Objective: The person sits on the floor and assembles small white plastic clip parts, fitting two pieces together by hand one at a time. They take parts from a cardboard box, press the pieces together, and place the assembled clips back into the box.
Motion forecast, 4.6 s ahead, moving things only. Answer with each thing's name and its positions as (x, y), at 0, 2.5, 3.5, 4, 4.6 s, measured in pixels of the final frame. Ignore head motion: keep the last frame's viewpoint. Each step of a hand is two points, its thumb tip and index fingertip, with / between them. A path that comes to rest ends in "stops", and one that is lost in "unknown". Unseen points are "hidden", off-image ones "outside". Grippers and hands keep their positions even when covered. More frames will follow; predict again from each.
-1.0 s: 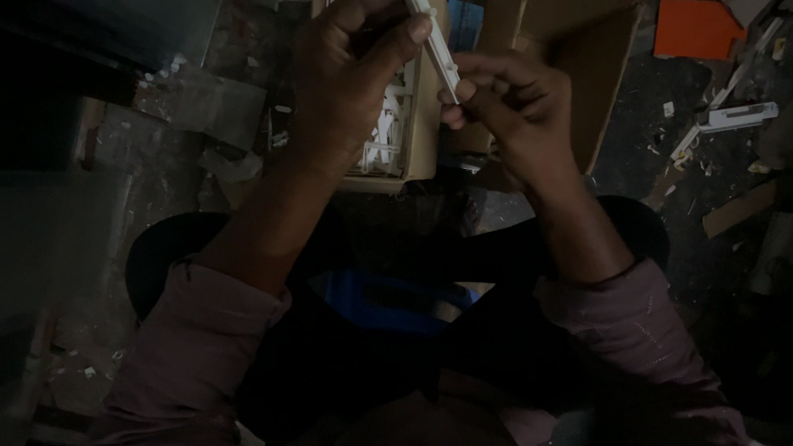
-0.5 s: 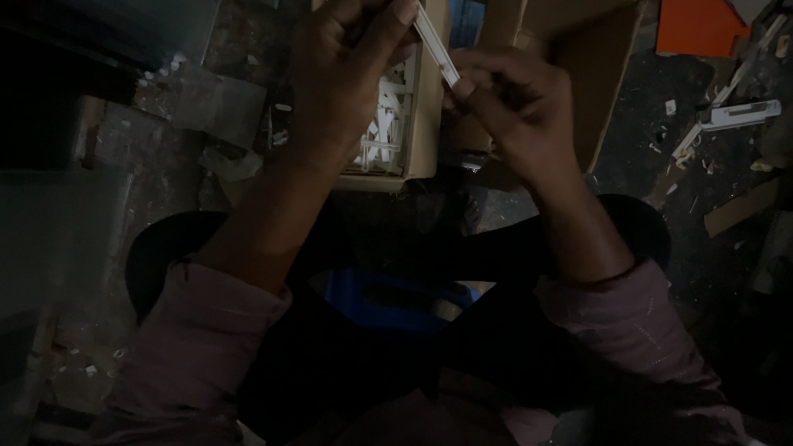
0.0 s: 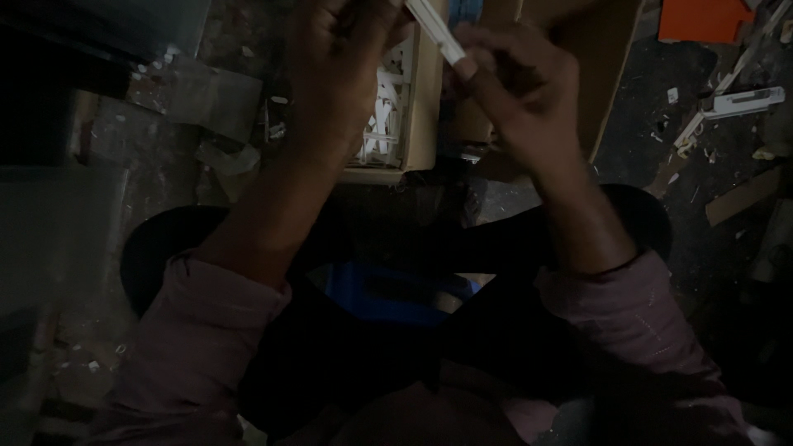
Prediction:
white slotted plastic clip housing: hidden hidden outside (443, 25) (421, 26)
narrow white plastic clip insert: hidden hidden (412, 45) (439, 77) (430, 56)
left hand: (382, 3)/outside outside outside (448, 50)/(433, 38) (425, 50)/(422, 19)

